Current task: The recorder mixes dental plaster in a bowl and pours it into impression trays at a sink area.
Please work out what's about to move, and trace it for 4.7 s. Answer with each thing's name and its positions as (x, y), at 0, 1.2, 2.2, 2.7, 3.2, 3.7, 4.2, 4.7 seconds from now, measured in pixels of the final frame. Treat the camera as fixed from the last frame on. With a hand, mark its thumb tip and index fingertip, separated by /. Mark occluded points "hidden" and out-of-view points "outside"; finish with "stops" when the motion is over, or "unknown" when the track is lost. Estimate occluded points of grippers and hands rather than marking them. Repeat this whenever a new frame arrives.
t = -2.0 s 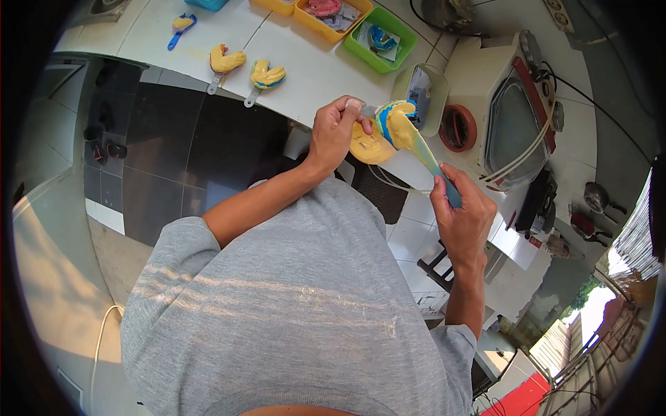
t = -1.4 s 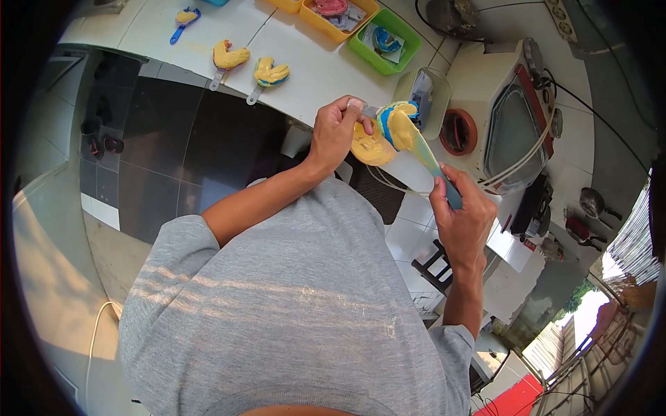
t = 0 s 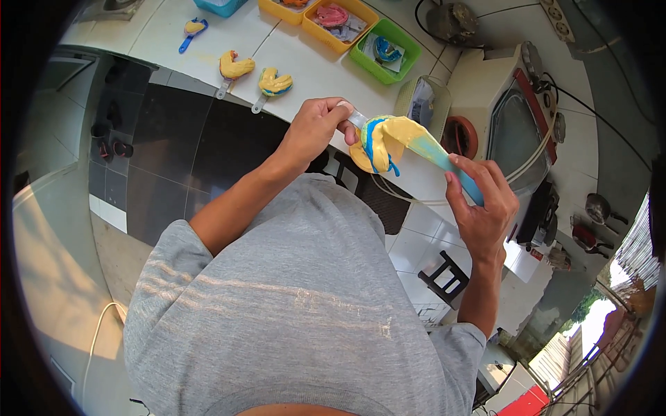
metal impression tray with blue mold and yellow plaster: (377, 140) (380, 145) (325, 121) (328, 123) (323, 125) stops
blue-green mixing spatula: (437, 155) (449, 160) (416, 175) (407, 174) (405, 171) (391, 148) (441, 162) (398, 124)
yellow rubber mixing bowl: (370, 155) (370, 155) (370, 155) (370, 155) (370, 155) (375, 146) (407, 155) (363, 111)
left hand: (352, 105)/(358, 123) (347, 107)/(355, 124) (297, 134)/(303, 136) (304, 138)/(307, 140) (293, 149)/(301, 157) (342, 135)/(369, 159) (369, 114)/(398, 130) (335, 73)/(368, 82)
right hand: (451, 176)/(455, 158) (462, 182)/(469, 162) (421, 194)/(424, 186) (411, 191)/(415, 184) (405, 188)/(407, 181) (396, 163)/(394, 154) (447, 185)/(449, 169) (407, 163)/(411, 140)

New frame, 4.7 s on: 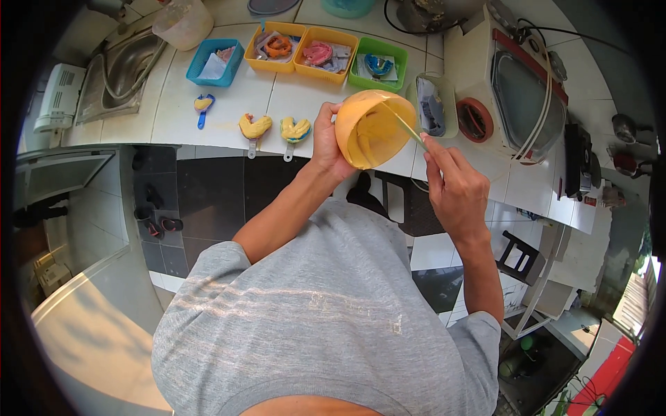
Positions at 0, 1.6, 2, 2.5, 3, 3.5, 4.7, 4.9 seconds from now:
blue-green mixing spatula: (410, 129) (405, 151) (398, 155) (367, 160) (382, 149) (369, 166) (368, 160) (357, 162)
yellow rubber mixing bowl: (375, 129) (349, 115) (366, 127) (358, 110) (286, 76) (233, 121) (236, 127) (253, 127)
left hand: (341, 104)/(373, 100) (305, 91)/(342, 77) (315, 99)/(354, 85) (315, 79)/(353, 75) (248, 67)/(278, 50) (200, 119)/(226, 95) (210, 124)/(234, 104) (228, 121)/(254, 106)
right hand: (430, 160)/(426, 139) (423, 172)/(421, 157) (425, 177)/(420, 160) (390, 173)/(381, 163) (395, 168)/(391, 158) (373, 178)/(378, 171) (372, 175)/(377, 163) (361, 185)/(366, 169)

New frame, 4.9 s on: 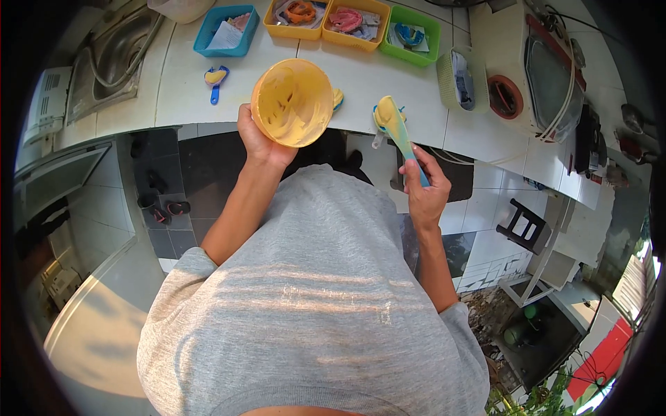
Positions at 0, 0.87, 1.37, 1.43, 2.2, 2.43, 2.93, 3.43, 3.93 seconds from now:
blue-green mixing spatula: (402, 138) (403, 143) (400, 146) (399, 144) (400, 126) (403, 122) (410, 120) (327, 114) (386, 66)
yellow rubber mixing bowl: (292, 102) (288, 88) (277, 93) (275, 93) (280, 94) (281, 94) (285, 94) (310, 74) (327, 69)
left hand: (256, 96)/(284, 77) (255, 83)/(277, 65) (245, 94)/(266, 70) (244, 95)/(264, 71) unknown
right hand: (407, 162)/(411, 145) (414, 162)/(412, 147) (412, 163)/(409, 149) (412, 162)/(409, 148) (411, 142)/(410, 128) (413, 139)/(412, 125) (424, 136)/(427, 120) (357, 132)/(351, 110) (400, 97)/(400, 80)

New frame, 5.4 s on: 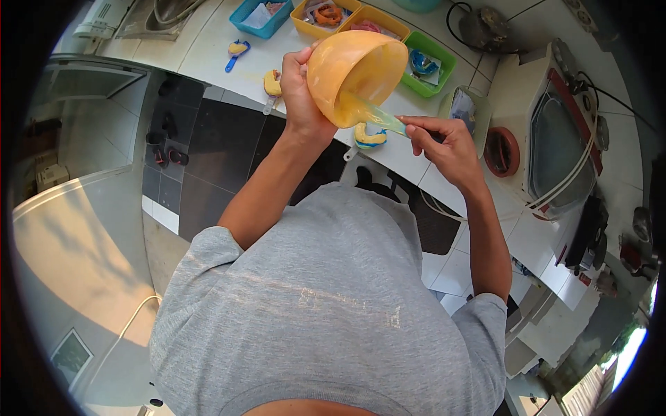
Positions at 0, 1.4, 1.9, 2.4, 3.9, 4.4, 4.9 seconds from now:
blue-green mixing spatula: (383, 119) (393, 131) (397, 130) (400, 124) (408, 144) (403, 144) (367, 165)
yellow rubber mixing bowl: (356, 77) (295, 227) (299, 234) (302, 228) (299, 202) (301, 205) (320, 194)
left hand: (303, 49)/(335, 40) (271, 248)/(270, 222) (275, 255)/(274, 230) (278, 247)/(278, 224) (275, 217)/(280, 194) (278, 219)/(283, 197) (280, 207)/(290, 180)
right hand: (409, 130)/(399, 119) (410, 132)/(404, 126) (415, 132)/(408, 125) (414, 127)/(408, 117) (424, 154)/(413, 141) (420, 152)/(406, 140) (395, 169)/(384, 158)

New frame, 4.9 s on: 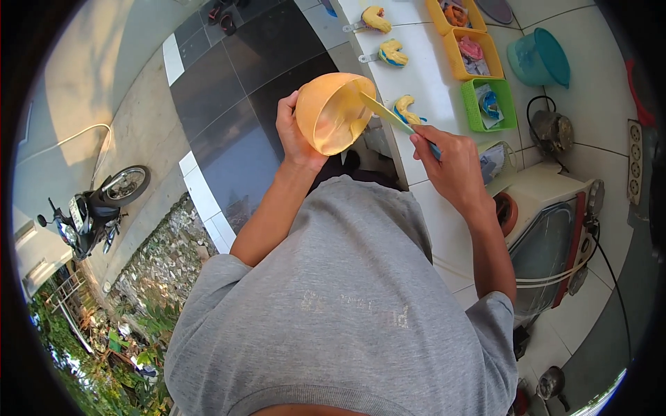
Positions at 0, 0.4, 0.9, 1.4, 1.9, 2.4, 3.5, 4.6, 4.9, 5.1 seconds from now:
blue-green mixing spatula: (396, 121) (370, 153) (420, 126) (419, 122) (375, 140) (427, 125) (379, 58) (306, 25) (260, 57) (273, 34)
yellow rubber mixing bowl: (335, 112) (350, 107) (330, 103) (326, 105) (327, 92) (314, 91) (343, 83) (274, 33) (274, 30) (280, 16)
left hand: (294, 93)/(323, 80) (311, 88)/(335, 79) (291, 90)/(315, 79) (288, 95)/(312, 82) (294, 86)/(315, 71) (285, 91)/(303, 72) (312, 68)/(337, 56) (250, 16)/(275, 9) (252, 10)/(273, 6) (255, 1)/outside
right hand: (417, 143)/(414, 128) (385, 160)/(376, 164) (428, 145)/(428, 132) (428, 142)/(429, 129) (395, 167)/(387, 145) (439, 142)/(435, 123) (414, 80)/(406, 67) (318, 46)/(324, 40) (264, 66)/(255, 73) (275, 51)/(262, 51)

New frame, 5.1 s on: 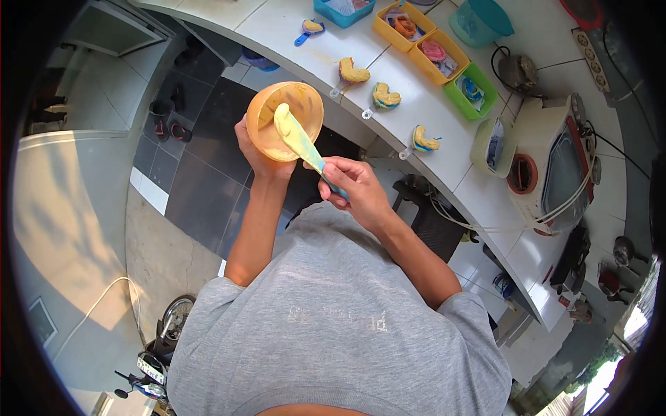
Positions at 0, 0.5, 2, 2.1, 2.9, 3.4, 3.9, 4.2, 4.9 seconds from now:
blue-green mixing spatula: (306, 149) (363, 127) (385, 126) (388, 132) (391, 122) (396, 118) (389, 93) (343, 42) (388, 129)
yellow rubber mixing bowl: (284, 121) (292, 70) (303, 24) (303, 23) outside outside (318, 7) (352, 25) (339, 12)
left hand: (247, 116)/(270, 96) (258, 66)/(276, 46) (279, 9)/(303, 8) (280, 4)/(305, 4) outside outside outside (345, 3)/(367, 12) outside
right hand: (323, 165)/(304, 169) (379, 153)/(374, 128) (370, 145)/(373, 140) (379, 147)/(383, 143) (381, 130)/(393, 129) (389, 128)/(399, 126) (380, 105)/(390, 101) (333, 73)/(347, 48) (380, 143)/(395, 132)

